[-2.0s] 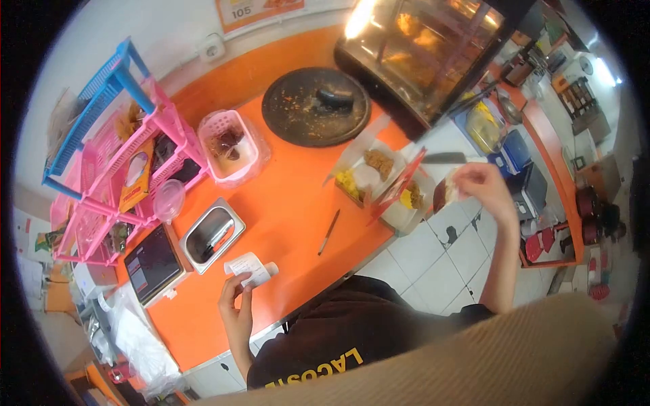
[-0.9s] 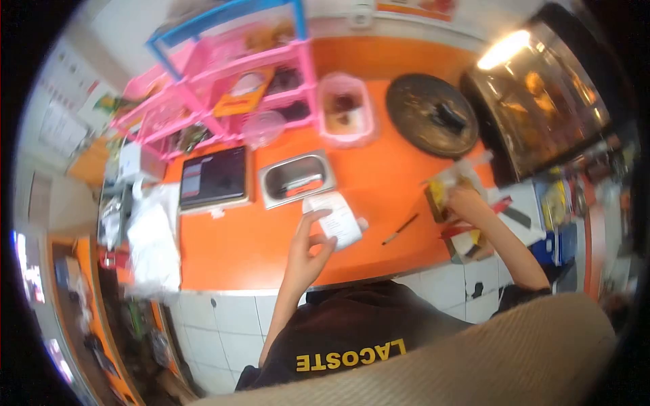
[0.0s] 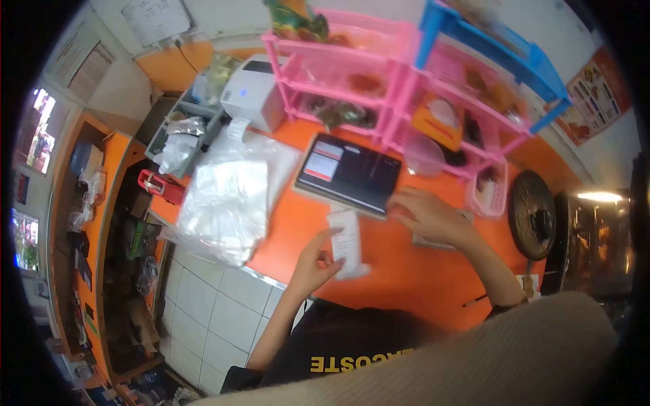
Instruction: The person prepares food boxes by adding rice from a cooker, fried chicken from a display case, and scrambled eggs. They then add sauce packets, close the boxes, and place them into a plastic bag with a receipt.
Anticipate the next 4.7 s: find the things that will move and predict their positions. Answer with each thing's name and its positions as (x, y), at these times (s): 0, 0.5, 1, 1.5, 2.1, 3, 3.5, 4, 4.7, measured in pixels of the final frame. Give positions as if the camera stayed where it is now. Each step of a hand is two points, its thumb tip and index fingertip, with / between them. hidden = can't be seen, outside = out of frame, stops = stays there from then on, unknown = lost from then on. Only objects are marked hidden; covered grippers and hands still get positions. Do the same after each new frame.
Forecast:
white paper receipt: (347, 244) (315, 229) (318, 232) (349, 253) (458, 311) (450, 298) (453, 303) stops
black pen: (475, 300) (475, 300) (475, 300) (475, 300) (475, 300) (484, 291) (474, 318) (482, 312) (533, 324)
green sauce packet: hidden hidden (339, 116) (558, 279) (516, 284) stops
green sauce packet: hidden hidden hidden (564, 284) (562, 340) (517, 328) stops
left hand: (341, 269)/(341, 241) (319, 244)/(316, 228) (319, 244)/(316, 229) (337, 259)/(336, 248) (433, 310)/(435, 301) (438, 304)/(444, 277) (434, 317)/(443, 277) (433, 315)/(442, 277) (438, 315)/(449, 285)
right hand: (397, 215)/(395, 204) (327, 119)/(349, 102) (333, 120)/(337, 114) (556, 290)/(563, 286) (549, 345)/(563, 338) (480, 297)/(484, 292) (440, 304)/(445, 307) (441, 291)/(444, 294) (489, 330)/(493, 325)

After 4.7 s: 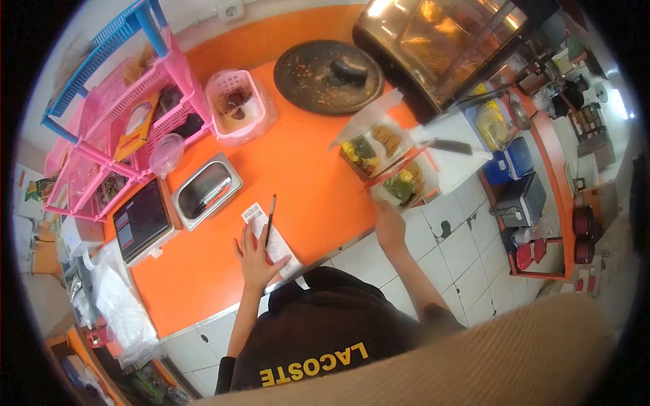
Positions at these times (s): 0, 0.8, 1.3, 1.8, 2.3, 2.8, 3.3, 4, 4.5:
red cardboard meal box: (403, 184) (331, 219) (320, 215) (320, 216) (330, 216) (327, 217) (328, 215) (326, 218) (322, 219)
left hand: (287, 257)/(264, 226) (318, 239)/(305, 214) (290, 210)/(280, 192) (288, 203)/(286, 195) (303, 233)/(310, 210) (301, 219)/(298, 192) (318, 217)/(301, 190) (303, 251)/(318, 220) (307, 249)/(315, 228)
right hand: (377, 216)/(378, 207) (366, 223)/(363, 217) (355, 206)/(358, 203) (368, 287)/(371, 295) (366, 230)/(365, 203) (359, 218)/(360, 197) (345, 227)/(360, 199) (336, 249)/(337, 215) (341, 245)/(331, 223)

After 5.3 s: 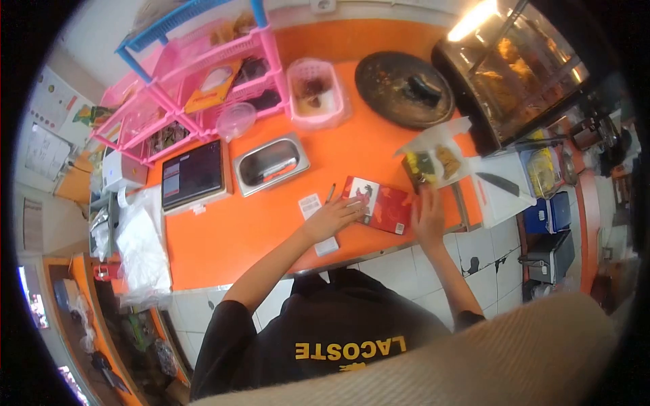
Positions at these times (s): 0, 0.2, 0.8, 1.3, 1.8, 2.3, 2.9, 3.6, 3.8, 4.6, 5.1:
red cardboard meal box: (377, 205) (366, 171) (353, 150) stops
red cardboard meal box: (434, 162) (431, 166) (384, 222) (392, 221) (380, 222) (380, 223) (383, 223) (378, 226) (378, 224) (378, 220) (352, 181)
left hand: (350, 222)/(364, 209) (347, 193)/(357, 174) (358, 196)/(364, 190) (354, 223)/(365, 219) (355, 235)/(358, 210) (360, 214)/(362, 198) (373, 237)/(361, 203) (365, 251)/(380, 230) (361, 244)/(379, 229) (360, 241)/(376, 231) (240, 247)/(236, 235)
right hand: (411, 208)/(416, 191) (420, 201)/(422, 191) (421, 239)/(423, 231) (425, 230)/(438, 208) (398, 245)/(405, 220) (414, 226)/(414, 212) (398, 241)/(409, 217) (390, 255)/(385, 232) (391, 246)/(384, 232) (379, 248)/(380, 217) (367, 209)/(339, 177)

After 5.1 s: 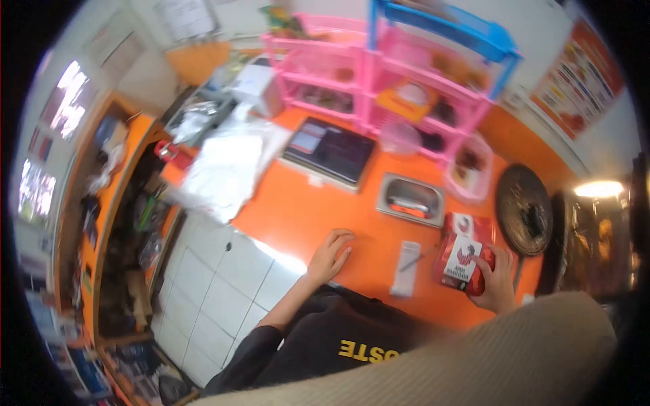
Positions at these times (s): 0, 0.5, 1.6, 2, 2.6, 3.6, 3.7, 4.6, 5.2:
red cardboard meal box: (467, 264) (313, 227) hidden hidden (310, 211) stops
white sticker label: hidden hidden (238, 108) (235, 108) (288, 135) (297, 225) (297, 225) (301, 224) (304, 223)
left hand: (350, 249)/(354, 238) (232, 149)/(230, 141) (243, 123)/(247, 106) (238, 123)/(240, 109) (214, 142)/(215, 127) (297, 227)/(311, 211) (296, 225)/(310, 210) (292, 228)/(307, 210) (310, 224)/(312, 208)
right hand: (465, 292)/(472, 259) (308, 249)/(315, 222) (241, 113)/(245, 109) (237, 115)/(240, 112) (286, 150)/(290, 143) (303, 226)/(317, 218) (303, 226)/(318, 218) (309, 233)/(312, 206) (459, 231)/(473, 219)

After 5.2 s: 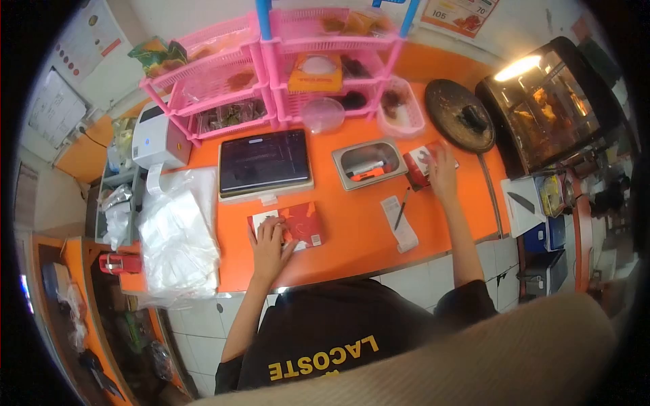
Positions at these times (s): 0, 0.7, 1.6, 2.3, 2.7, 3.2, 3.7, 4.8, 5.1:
red cardboard meal box: (428, 165) (437, 182) (246, 225) hidden hidden (263, 222) stops
red cardboard meal box: (285, 228) (289, 228) (257, 246) stops
white sticker label: hidden hidden hidden (149, 176) (147, 174) (131, 191) (182, 234) (275, 252) (272, 252)
left hand: (295, 243)/(286, 227) (266, 231)/(267, 221) (152, 209)/(147, 200) (159, 183)/(160, 170) (160, 188)/(156, 172) (127, 189)/(138, 183) (177, 239)/(170, 206) (264, 253)/(272, 226) (264, 252)/(272, 226)
right hand: (425, 165)/(432, 149) (443, 201)/(444, 161) (258, 251)/(237, 207) (153, 175)/(156, 171) (155, 168)/(155, 167) (136, 185)/(129, 180) (193, 241)/(199, 230) (278, 246)/(292, 246) (282, 245)/(308, 227)

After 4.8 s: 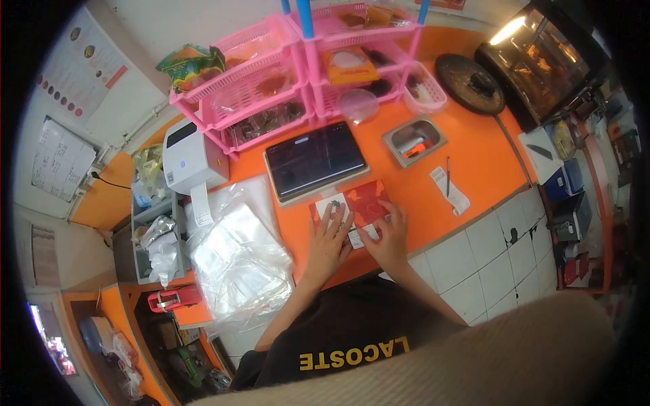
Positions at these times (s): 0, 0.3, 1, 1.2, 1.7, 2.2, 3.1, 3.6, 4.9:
clear plastic bag: hidden hidden hidden hidden hidden (232, 271) (173, 306) (181, 313) (233, 290)
left hand: (346, 242)/(352, 213) (346, 241)/(351, 213) (349, 242)/(352, 213) (351, 243)/(353, 214) (352, 244)/(350, 218) (253, 282)/(244, 275) (118, 310)/(114, 304) (136, 330)/(135, 324) (205, 304)/(208, 302)
right hand: (362, 231)/(376, 226) (368, 228)/(391, 204) (363, 238)/(359, 209) (367, 237)/(360, 212) (369, 239)/(361, 212) (288, 296)/(275, 279) (249, 215)/(222, 242) (213, 277)/(218, 288) (212, 308)/(214, 301)

